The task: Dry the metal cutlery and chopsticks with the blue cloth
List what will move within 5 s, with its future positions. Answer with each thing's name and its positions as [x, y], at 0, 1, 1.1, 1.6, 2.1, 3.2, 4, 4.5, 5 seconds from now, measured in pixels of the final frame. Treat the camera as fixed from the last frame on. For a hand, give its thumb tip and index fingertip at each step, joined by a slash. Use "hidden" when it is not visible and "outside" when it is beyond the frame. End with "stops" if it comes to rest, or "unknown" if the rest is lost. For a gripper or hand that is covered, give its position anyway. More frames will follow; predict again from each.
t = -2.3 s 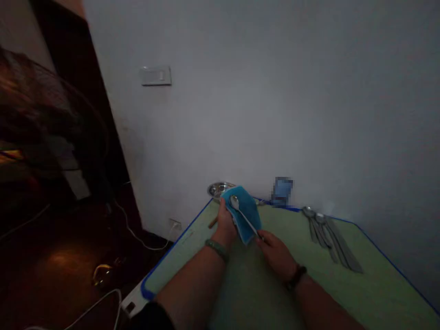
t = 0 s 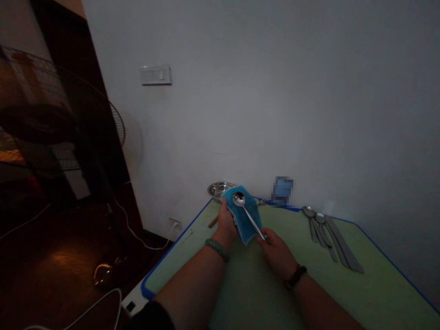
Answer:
right hand: [258, 237]/[254, 233] [257, 235]/[252, 226] [258, 235]/[253, 226] [258, 236]/[253, 230] [259, 234]/[254, 226] [257, 236]/[252, 223] [256, 237]/[251, 229] [259, 236]/[254, 233] [259, 240]/[253, 235]

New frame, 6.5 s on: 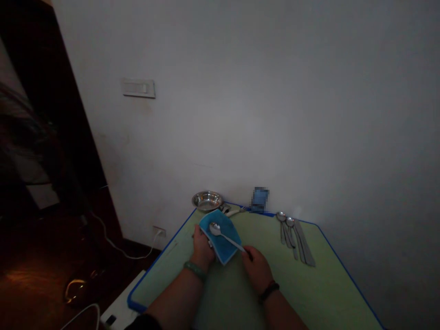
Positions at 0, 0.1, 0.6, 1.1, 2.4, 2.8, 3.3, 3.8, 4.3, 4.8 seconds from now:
left hand: [203, 222]/[217, 219] [204, 221]/[219, 219] [207, 220]/[222, 220] [209, 221]/[223, 220] stops
right hand: [244, 251]/[239, 248] [245, 251]/[241, 249] [243, 253]/[240, 252] [244, 252]/[242, 253] [243, 256]/[240, 253] [242, 258]/[239, 254] [241, 257]/[238, 254] [240, 256]/[239, 258] stops

